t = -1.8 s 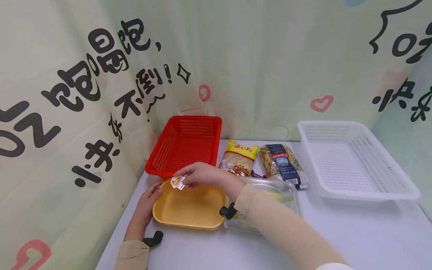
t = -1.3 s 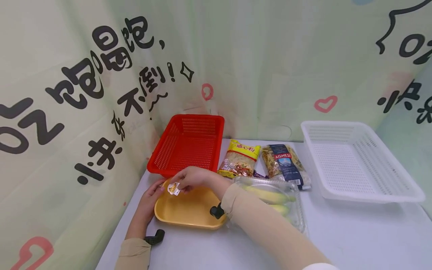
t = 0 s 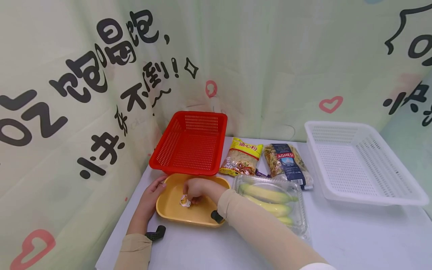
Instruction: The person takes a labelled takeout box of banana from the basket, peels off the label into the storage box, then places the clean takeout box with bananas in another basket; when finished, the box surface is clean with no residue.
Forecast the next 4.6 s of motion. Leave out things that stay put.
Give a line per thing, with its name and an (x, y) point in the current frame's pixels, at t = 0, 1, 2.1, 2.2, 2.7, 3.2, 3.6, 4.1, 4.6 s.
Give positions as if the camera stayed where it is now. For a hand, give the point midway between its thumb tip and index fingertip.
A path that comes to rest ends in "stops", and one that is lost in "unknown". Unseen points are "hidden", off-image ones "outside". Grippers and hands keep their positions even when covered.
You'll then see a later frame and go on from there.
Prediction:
right hand: (194, 197) (197, 199) (201, 199) (201, 199) (197, 200) (217, 187) (259, 180) (299, 183) (312, 186)

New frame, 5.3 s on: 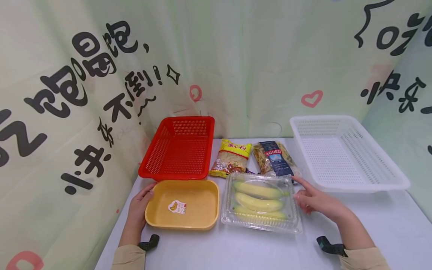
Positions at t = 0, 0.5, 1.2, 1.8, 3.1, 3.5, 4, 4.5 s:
left hand: (162, 185) (162, 185) (158, 184) (152, 182) (238, 183) (240, 186) stops

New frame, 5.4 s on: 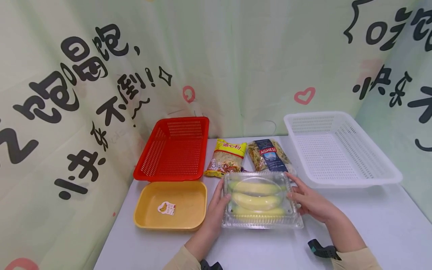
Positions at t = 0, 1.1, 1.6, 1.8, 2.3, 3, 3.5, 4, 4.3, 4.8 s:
clear plastic takeout box of bananas: (261, 200) (251, 180) (248, 176) (248, 176) (249, 175) (249, 180) (249, 180) (248, 178) (246, 173) (246, 170)
left hand: (232, 183) (222, 167) (218, 164) (219, 165) (220, 161) (228, 153) (231, 158) (226, 157) (223, 156) (222, 159)
right hand: (291, 181) (289, 165) (284, 167) (281, 167) (284, 165) (284, 166) (284, 166) (286, 163) (288, 162) (283, 161)

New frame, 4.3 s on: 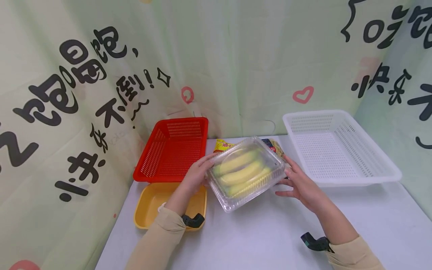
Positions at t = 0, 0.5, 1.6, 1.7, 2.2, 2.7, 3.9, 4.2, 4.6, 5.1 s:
clear plastic takeout box of bananas: (245, 173) (246, 170) (250, 171) (250, 171) (247, 174) (245, 172) (231, 160) (221, 153) (206, 147) (190, 142)
left hand: (222, 156) (221, 159) (226, 162) (225, 160) (230, 157) (227, 158) (215, 150) (205, 145) (191, 139) (176, 136)
right hand: (287, 161) (282, 160) (281, 158) (281, 158) (276, 158) (275, 156) (257, 153) (246, 146) (231, 139) (214, 135)

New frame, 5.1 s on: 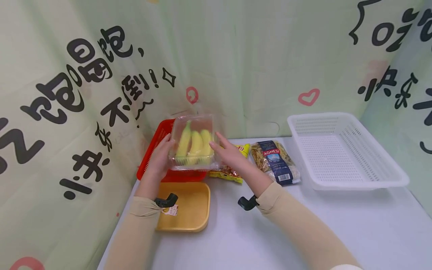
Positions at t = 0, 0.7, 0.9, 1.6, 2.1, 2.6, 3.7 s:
clear plastic takeout box of bananas: (194, 143) (181, 145) (179, 145) (178, 148) (177, 151) stops
left hand: (181, 136) (174, 141) (172, 142) (169, 143) (167, 146) (175, 142) (168, 146)
right hand: (219, 136) (203, 142) (201, 142) (196, 148) (193, 148) (190, 152) (196, 151)

